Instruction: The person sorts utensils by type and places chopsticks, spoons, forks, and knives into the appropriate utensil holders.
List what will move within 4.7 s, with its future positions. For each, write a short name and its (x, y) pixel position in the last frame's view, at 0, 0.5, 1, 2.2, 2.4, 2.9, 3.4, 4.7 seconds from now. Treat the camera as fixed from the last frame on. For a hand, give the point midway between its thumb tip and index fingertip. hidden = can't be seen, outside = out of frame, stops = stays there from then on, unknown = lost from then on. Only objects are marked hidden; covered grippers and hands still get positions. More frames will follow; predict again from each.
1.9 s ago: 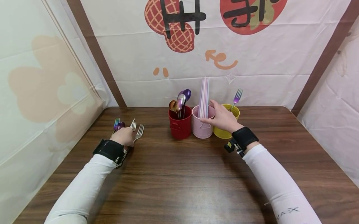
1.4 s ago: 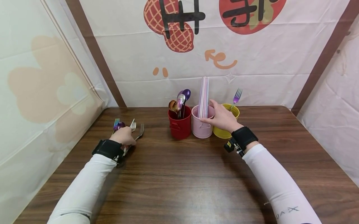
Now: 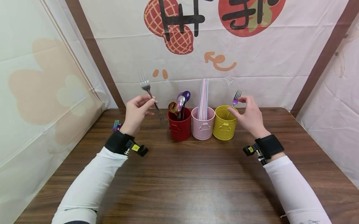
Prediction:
silver fork with ornate handle: (153, 100) (182, 97) (202, 91) (219, 106) stops
left hand: (148, 99) (173, 96) (192, 87) (211, 109) (211, 110) (208, 110) (184, 115) (122, 132)
right hand: (226, 105) (224, 109) stops

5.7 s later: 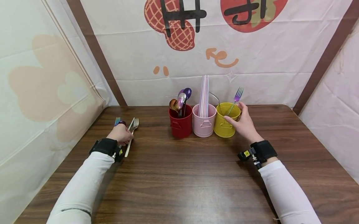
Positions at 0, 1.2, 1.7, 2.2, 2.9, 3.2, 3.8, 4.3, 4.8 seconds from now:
cream-handled fork: (131, 137) (168, 99) (196, 78) (212, 86) (222, 106) (223, 109) (239, 113) stops
pale blue straw: (131, 126) (131, 126) (131, 126) (131, 126) (131, 126) (131, 126) (131, 126) (131, 126) (128, 134)
left hand: (125, 137) (163, 99) (190, 81) (205, 86) (215, 104) (214, 111) (212, 112) (189, 116) (151, 115)

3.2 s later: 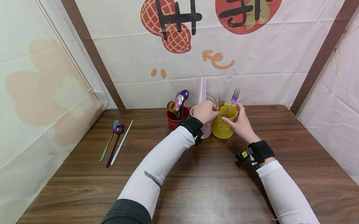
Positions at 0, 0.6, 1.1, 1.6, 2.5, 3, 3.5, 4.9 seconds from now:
cream-handled fork: (220, 110) (236, 113) stops
pale blue straw: (123, 142) (123, 142) (123, 142) (123, 142) (123, 142) (126, 140) (126, 138) (164, 88)
left hand: (212, 112) (209, 113) (187, 117) (149, 117) (118, 143) (118, 143) (119, 139) (163, 93)
right hand: (223, 110) (221, 111) (221, 111) (221, 111) (221, 111) (221, 111) (227, 108) (198, 110)

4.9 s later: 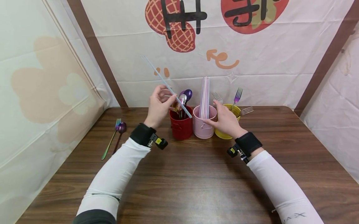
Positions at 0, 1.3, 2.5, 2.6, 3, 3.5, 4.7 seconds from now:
pale blue straw: (168, 87) (198, 104) (203, 103) (203, 103) (203, 103) (203, 103) hidden
dark purple long spoon: (118, 142) (118, 142) (118, 142) (118, 142) (118, 142) (120, 136) (122, 136)
left hand: (166, 92) (190, 108) (129, 124) (122, 129) (111, 137) (112, 140) (114, 142)

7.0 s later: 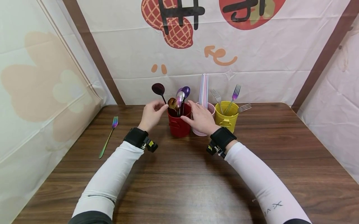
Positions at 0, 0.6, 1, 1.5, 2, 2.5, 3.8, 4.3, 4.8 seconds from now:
iridescent fork: (109, 137) (109, 137) (109, 137) (109, 137) (109, 137) (110, 139) (114, 140) (116, 136) (115, 115)
left hand: (160, 106) (163, 111) (158, 113) (133, 120) (105, 128) (105, 140) (104, 143) (108, 140) (113, 118)

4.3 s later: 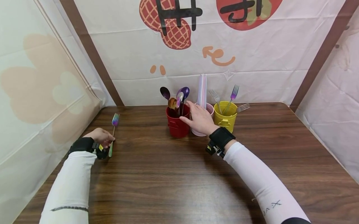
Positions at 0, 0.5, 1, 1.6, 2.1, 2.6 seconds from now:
iridescent fork: (113, 135) (115, 115) (135, 99) (159, 89) (182, 85) (206, 91)
left hand: (107, 141) (112, 119) (134, 107) (159, 96) (183, 89) (204, 94)
right hand: (176, 110) (177, 109) (208, 92) (237, 94) (231, 109) (220, 114)

